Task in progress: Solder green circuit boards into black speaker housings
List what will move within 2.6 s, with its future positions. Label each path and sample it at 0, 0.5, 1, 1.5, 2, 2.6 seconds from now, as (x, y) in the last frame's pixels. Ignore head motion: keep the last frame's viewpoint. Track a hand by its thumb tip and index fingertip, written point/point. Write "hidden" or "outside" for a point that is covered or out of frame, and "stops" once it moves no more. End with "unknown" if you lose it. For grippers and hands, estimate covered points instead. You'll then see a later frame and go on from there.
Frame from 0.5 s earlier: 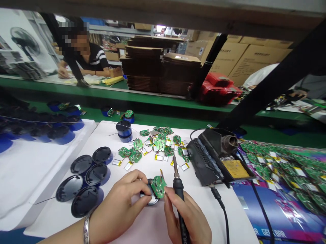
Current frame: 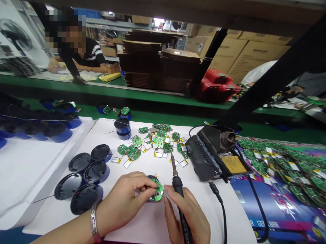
soldering iron: (177, 182) (172, 174) (172, 173) (176, 173) (172, 172) (173, 174)
right hand: (169, 199)/(167, 191) (167, 193)/(167, 184) (167, 192)/(168, 183) (168, 188)/(170, 181) (166, 191)/(167, 183) (167, 190)/(168, 183)

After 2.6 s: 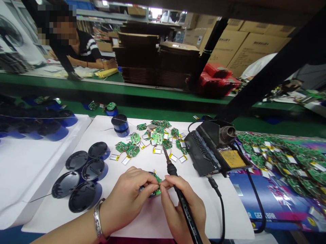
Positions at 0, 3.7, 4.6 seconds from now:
soldering iron: (172, 170) (184, 182) (167, 178)
left hand: (155, 184)/(158, 190) (149, 191)/(152, 199) (146, 189)/(150, 195)
right hand: (166, 186)/(167, 179) (185, 200)/(182, 184) (166, 197)/(161, 184)

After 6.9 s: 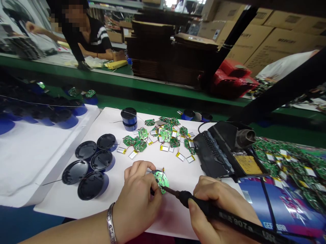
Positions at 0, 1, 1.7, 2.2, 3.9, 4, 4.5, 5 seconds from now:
soldering iron: (185, 198) (184, 169) (183, 179) (188, 176) (195, 182) (195, 180) (199, 167) (208, 174)
black and blue speaker housing: (156, 182) (156, 182) (158, 183) (163, 113) (140, 100) stops
green circuit board: (161, 181) (162, 182) (164, 184) (168, 111) (143, 94) stops
green circuit board: hidden hidden hidden hidden (144, 145) (144, 146) (164, 156) (178, 169)
left hand: (154, 189)/(156, 196) (154, 188)/(156, 196) (158, 192)/(157, 196) (158, 123)/(153, 124) (145, 144)/(143, 137) (147, 142)/(145, 136) (167, 154)/(159, 152) (173, 166)/(163, 158)
right hand: (192, 197)/(201, 208) (189, 186)/(188, 175) (178, 194)/(174, 185) (182, 191)/(179, 183) (190, 197)/(185, 188) (187, 197)/(183, 186) (178, 182)/(187, 173) (188, 186)/(194, 177)

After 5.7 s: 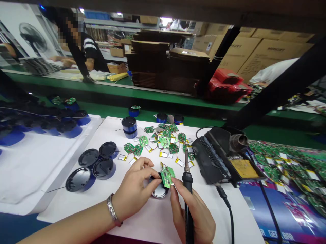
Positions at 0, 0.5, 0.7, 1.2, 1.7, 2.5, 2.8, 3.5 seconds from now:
soldering iron: (187, 178) (178, 184) (185, 178) (183, 171) (186, 170) (186, 170) (186, 170) (181, 179)
green circuit board: (167, 176) (162, 187) (163, 186) (163, 188) (163, 187) (164, 188) (163, 188) (163, 184)
left hand: (158, 178)/(160, 178) (159, 180)/(163, 182) (163, 180)/(167, 184) (165, 184)/(168, 187) (165, 182)/(167, 188) (167, 183)/(170, 189) (166, 181)/(167, 188) (160, 189)/(163, 197)
right hand: (174, 190)/(175, 183) (171, 197)/(170, 189) (174, 192)/(173, 184) (173, 187)/(175, 179) (175, 186)/(179, 177) (176, 186)/(179, 177) (176, 186)/(180, 177) (172, 197)/(171, 186)

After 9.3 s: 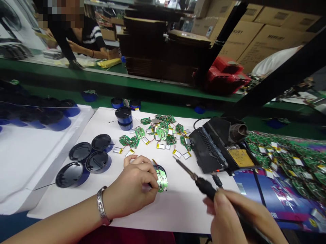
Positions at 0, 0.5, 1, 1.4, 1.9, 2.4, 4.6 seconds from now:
soldering iron: hidden (175, 138) (174, 140) (173, 139) (172, 139) (176, 171) hidden

